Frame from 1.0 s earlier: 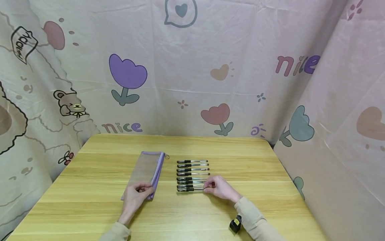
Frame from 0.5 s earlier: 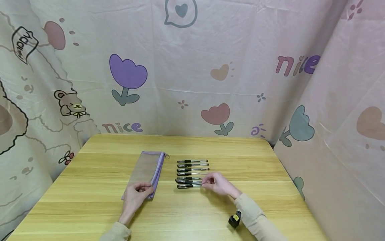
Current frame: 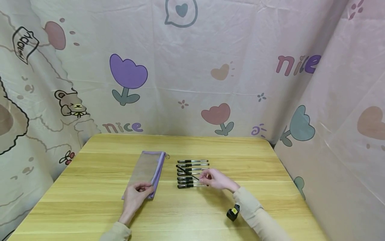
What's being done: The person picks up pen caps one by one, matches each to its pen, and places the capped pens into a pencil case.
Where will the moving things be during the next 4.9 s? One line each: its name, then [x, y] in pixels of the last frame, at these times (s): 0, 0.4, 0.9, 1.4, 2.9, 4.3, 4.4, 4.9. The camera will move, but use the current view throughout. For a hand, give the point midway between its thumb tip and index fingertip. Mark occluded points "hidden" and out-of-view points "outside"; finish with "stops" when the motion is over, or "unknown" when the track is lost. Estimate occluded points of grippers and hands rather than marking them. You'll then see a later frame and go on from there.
translucent pencil case with purple trim: [146, 174] [145, 174] [146, 174] [146, 174] [148, 173] [156, 172] stops
clear pen with black cap: [193, 176] [192, 170] [191, 168] [187, 168] [171, 171] [158, 170] stops
left hand: [147, 189] [147, 189] [147, 189] [147, 188] [149, 186] [155, 183] stops
right hand: [196, 184] [194, 182] [189, 180] [184, 179] [165, 178] [156, 179] [158, 178] [174, 179]

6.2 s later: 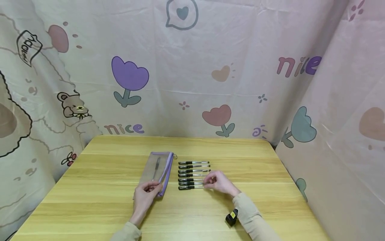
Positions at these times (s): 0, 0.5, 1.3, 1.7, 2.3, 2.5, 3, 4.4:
clear pen with black cap: [196, 187] [196, 187] [196, 187] [196, 187] [194, 183] [194, 182] [193, 177] [189, 169]
right hand: [200, 188] [199, 190] [199, 191] [198, 190] [197, 188] [197, 187] [195, 183] [186, 179]

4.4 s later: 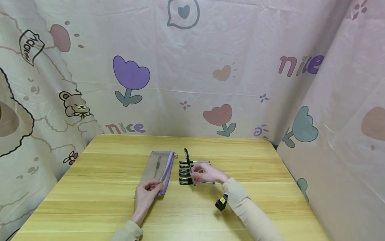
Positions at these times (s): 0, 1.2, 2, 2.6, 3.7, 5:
clear pen with black cap: [190, 168] [178, 171] [166, 171] [162, 170] hidden hidden
right hand: [187, 179] [174, 175] [161, 178] [157, 178] [177, 179] [197, 186]

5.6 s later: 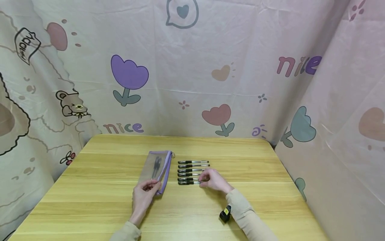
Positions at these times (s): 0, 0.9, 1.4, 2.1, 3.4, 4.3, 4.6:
clear pen with black cap: [195, 183] [195, 182] [195, 182] [193, 177] [188, 167] [179, 168] [176, 169]
right hand: [195, 186] [195, 186] [195, 185] [193, 181] [186, 175] [173, 172] [170, 172]

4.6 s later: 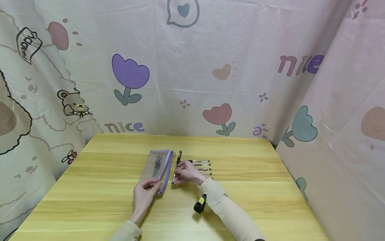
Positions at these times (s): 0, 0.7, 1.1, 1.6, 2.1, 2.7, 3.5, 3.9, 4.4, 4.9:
clear pen with black cap: [176, 168] [167, 169] [163, 170] hidden hidden hidden hidden hidden hidden hidden
right hand: [171, 171] [159, 175] [158, 175] [165, 173] [194, 177] [198, 180] stops

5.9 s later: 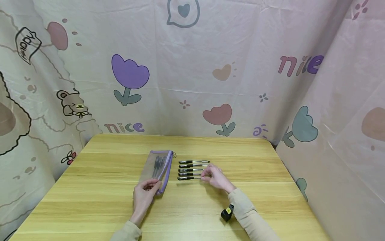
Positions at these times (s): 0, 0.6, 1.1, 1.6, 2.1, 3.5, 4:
clear pen with black cap: [195, 177] [195, 175] [195, 171] [197, 171] [195, 171] [164, 171] [161, 171]
right hand: [197, 180] [197, 180] [196, 179] [194, 176] [190, 176] [158, 175] [157, 176]

